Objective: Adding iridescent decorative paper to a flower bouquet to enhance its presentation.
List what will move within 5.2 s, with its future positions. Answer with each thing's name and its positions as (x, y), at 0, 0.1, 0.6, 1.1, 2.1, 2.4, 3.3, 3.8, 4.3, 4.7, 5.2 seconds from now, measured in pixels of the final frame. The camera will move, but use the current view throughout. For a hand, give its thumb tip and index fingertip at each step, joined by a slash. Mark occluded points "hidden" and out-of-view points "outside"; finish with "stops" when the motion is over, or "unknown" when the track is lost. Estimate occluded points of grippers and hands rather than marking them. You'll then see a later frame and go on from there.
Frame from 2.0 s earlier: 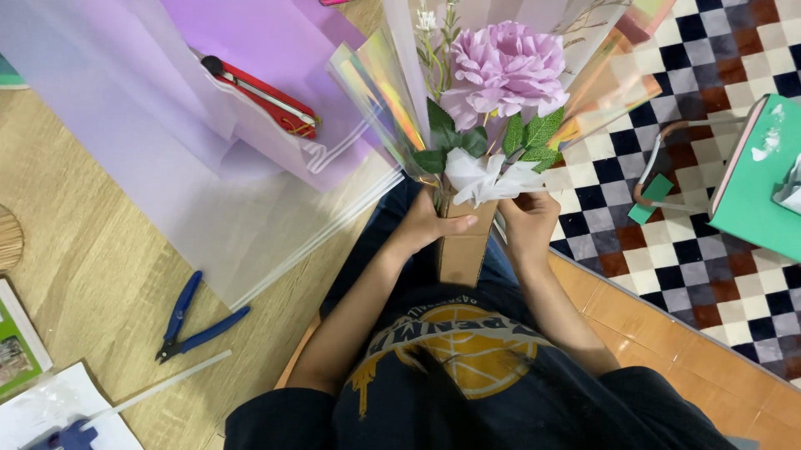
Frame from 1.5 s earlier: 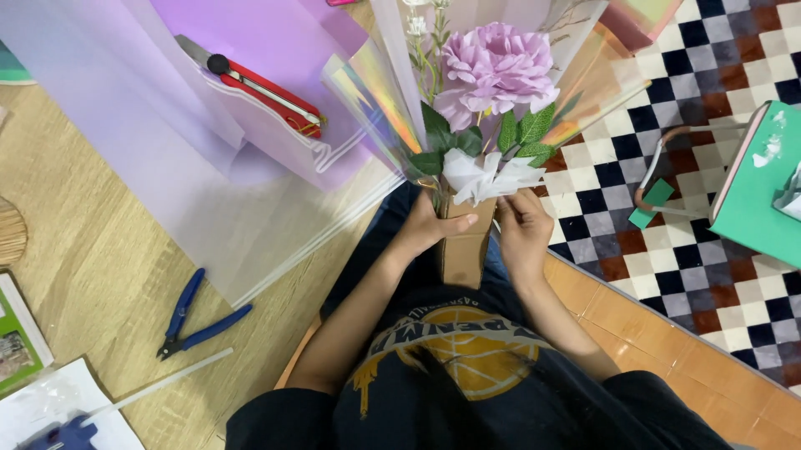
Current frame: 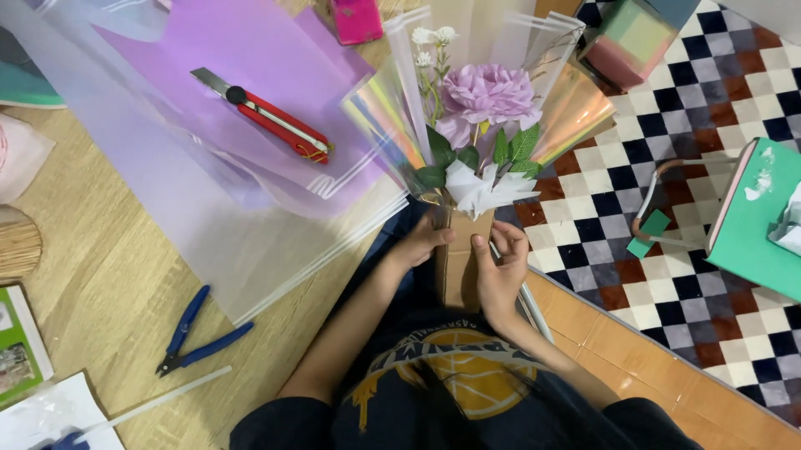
iridescent cellophane sheet: (566, 125) (570, 124) (570, 127) (586, 143) (575, 142) (573, 142) (590, 150) (605, 157) (598, 144) (586, 138) (594, 127)
left hand: (468, 233)/(464, 201) (470, 236)/(466, 202) (454, 234)/(461, 202) (435, 234)/(459, 193) (404, 251)/(430, 213) (405, 258)/(431, 221) (432, 216)/(457, 185) (446, 231)/(460, 192) (471, 234)/(476, 203) (462, 246)/(452, 209) (465, 237)/(441, 195)
right hand: (478, 236)/(502, 224) (479, 237)/(501, 221) (632, 173)/(631, 166) (624, 141)/(636, 115) (634, 153)/(607, 150) (627, 159)/(634, 165) (636, 184)/(607, 175) (694, 150)/(682, 144) (501, 224)/(501, 215) (495, 222)/(497, 216) (498, 218)/(509, 206)

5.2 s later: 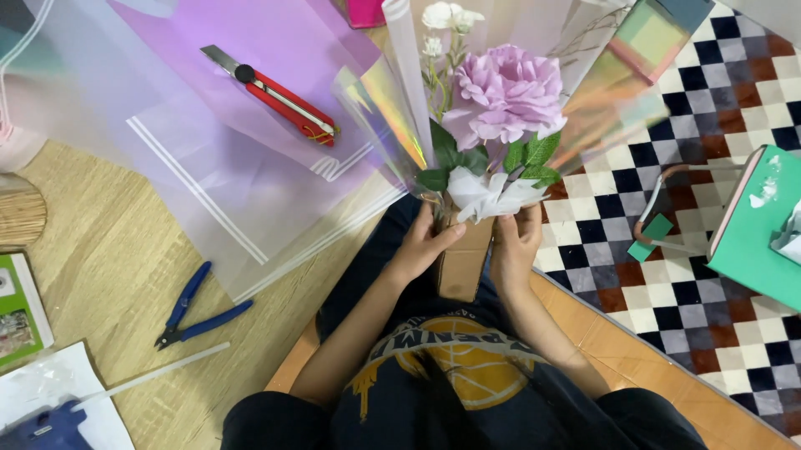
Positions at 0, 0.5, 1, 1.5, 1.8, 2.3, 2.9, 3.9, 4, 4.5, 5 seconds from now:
purple flower bouquet with cardboard base: (488, 150) (468, 118) (305, 61) (263, 84) (313, 78) stops
iridescent cellophane sheet: (601, 122) (580, 66) (510, 71) (419, 64) (393, 71) (447, 149) (452, 158) (466, 151) (446, 152) (471, 143) (476, 148)
left hand: (467, 228)/(445, 186) (444, 221)/(421, 184) (286, 149)/(286, 129) (240, 165)/(235, 167) (351, 238)/(275, 189) (453, 203)/(421, 166) (437, 196)/(432, 171) (443, 197)/(419, 161) (439, 195)/(409, 158) (455, 202)/(435, 189) (451, 207)/(426, 170)
right hand: (501, 210)/(513, 199) (501, 174)/(511, 152) (519, 153)/(509, 142) (447, 143)/(438, 121) (422, 159)/(412, 127) (485, 219)/(497, 162) (491, 209)/(494, 189) (514, 169)/(505, 159) (497, 186)/(505, 146) (508, 182)/(524, 154) (501, 206)/(515, 163)

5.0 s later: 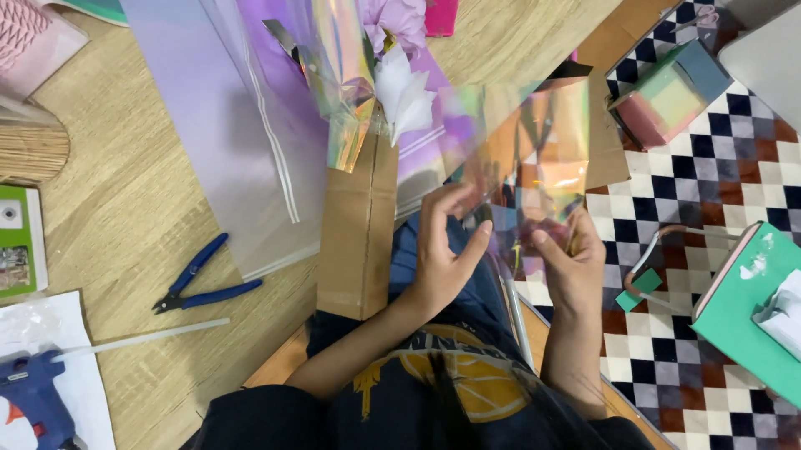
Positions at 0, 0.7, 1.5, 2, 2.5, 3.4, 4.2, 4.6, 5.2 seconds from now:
iridescent cellophane sheet: (523, 172) (507, 193) (504, 177) (499, 183) (487, 202) (474, 199) (536, 205) (536, 218) (544, 199)
left hand: (491, 225)/(474, 185) (474, 217)/(438, 168) (473, 214)/(459, 182) (487, 215)/(484, 188) (490, 203)/(501, 193) (456, 204)/(443, 176) (499, 266)/(448, 184) (493, 265)/(473, 256) (476, 243)/(476, 231)
right hand: (533, 233)/(553, 194) (575, 222)/(567, 201) (613, 291)/(580, 189) (553, 233)/(566, 212) (513, 258)/(506, 240) (515, 290)/(513, 246) (538, 221)/(545, 219) (577, 189)/(587, 187) (608, 170)/(613, 173)

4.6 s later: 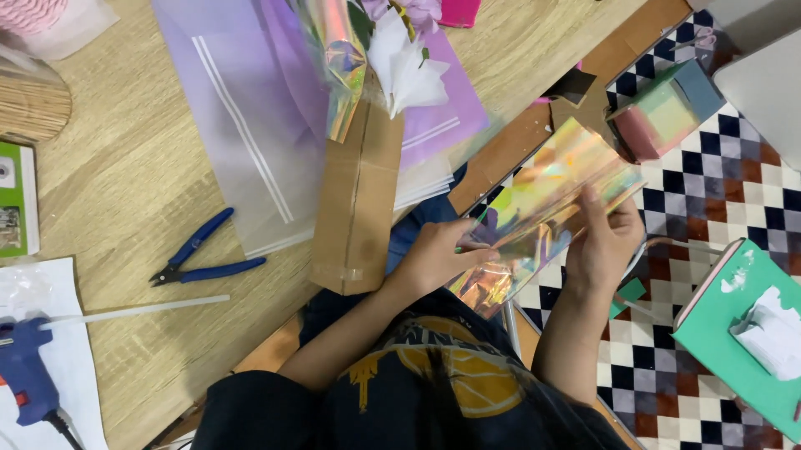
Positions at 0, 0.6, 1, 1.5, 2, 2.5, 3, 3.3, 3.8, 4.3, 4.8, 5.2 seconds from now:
purple flower bouquet with cardboard base: (378, 50) (378, 50) (378, 50) (378, 50) (378, 50) (378, 50) (312, 57) (475, 119) (622, 222) (638, 289) (625, 281) (634, 303)
iridescent cellophane sheet: (544, 212) (554, 194) (533, 203) (544, 154) (561, 155) (563, 140) (572, 151) (625, 144) (762, 257) (771, 322) (753, 315) (768, 344)
left hand: (499, 257)/(479, 247) (484, 233)/(484, 222) (477, 235)/(479, 227) (478, 205)/(480, 190) (491, 209)/(493, 194) (305, 152)/(248, 107) (323, 150)/(270, 119) (463, 254)/(409, 166) (553, 311)/(557, 231) (585, 364)/(581, 332) (587, 371)/(580, 298) (592, 399)/(595, 314)
right hand: (587, 186)/(597, 185) (617, 170)/(622, 173) (607, 162)/(615, 155) (552, 189)/(555, 170) (493, 203)/(504, 202) (512, 188)/(523, 187) (504, 196)/(520, 199) (538, 197)/(555, 201) (618, 263)/(635, 265) (650, 321)/(669, 316) (618, 344)/(636, 330) (610, 376)/(631, 365)

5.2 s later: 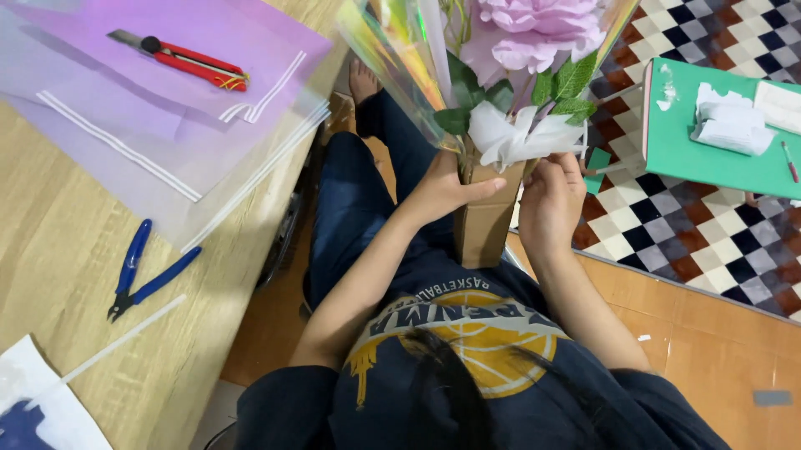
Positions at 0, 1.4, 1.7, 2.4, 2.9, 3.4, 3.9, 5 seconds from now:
purple flower bouquet with cardboard base: (513, 98) (505, 99) (505, 101) (490, 102) (453, 96) (466, 117) (462, 119) (444, 93)
iridescent cellophane sheet: (609, 44) (610, 38) (608, 51) (600, 53) (563, 34) (582, 45) (561, 37) (525, 2)
left hand: (515, 182)/(485, 122) (493, 184)/(469, 130) (491, 180)/(468, 129) (488, 180)/(464, 138) (463, 160)/(446, 134) (453, 174)/(444, 143) (451, 177)/(442, 144) (438, 145)/(426, 112)
right hand: (534, 167)/(538, 144) (503, 159)/(515, 137) (503, 154)/(517, 146) (503, 167)/(498, 161) (489, 156)/(478, 150) (467, 146)/(481, 143) (468, 139)/(477, 130) (479, 131)/(471, 129)

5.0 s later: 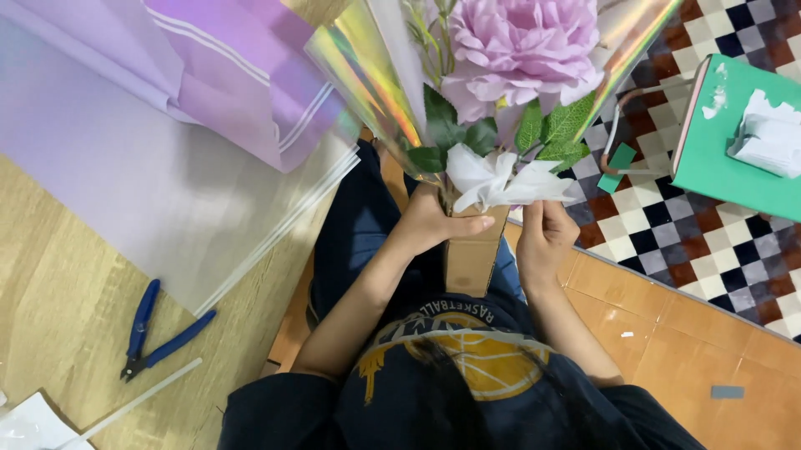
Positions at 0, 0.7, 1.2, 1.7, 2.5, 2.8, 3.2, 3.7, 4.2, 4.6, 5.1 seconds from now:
purple flower bouquet with cardboard base: (494, 130) (472, 117) (431, 115) (480, 119) (491, 123) (488, 130) (481, 126) (481, 131) (457, 114) (477, 120) (483, 118)
iridescent cellophane sheet: (622, 63) (573, 100) (552, 99) (577, 73) (606, 87) (621, 100) (593, 88) (585, 84) (553, 62) (586, 75) (579, 76)
left hand: (490, 226)/(478, 175) (483, 216)/(464, 167) (450, 216)/(441, 162) (483, 218)/(462, 154) (488, 214)/(465, 154) (481, 225)/(468, 165) (484, 220)/(466, 168) (491, 222)/(477, 181) (489, 201)/(465, 159) (490, 212)/(471, 164) (495, 210)/(475, 163)
right hand: (534, 199)/(524, 195) (551, 181)/(553, 158) (557, 184)/(560, 162) (532, 190)/(537, 171) (503, 199)/(507, 186) (499, 198)/(510, 187) (506, 181)/(516, 184) (513, 179)/(519, 182) (503, 179)/(506, 170) (504, 187)/(513, 183) (507, 182)/(519, 176)

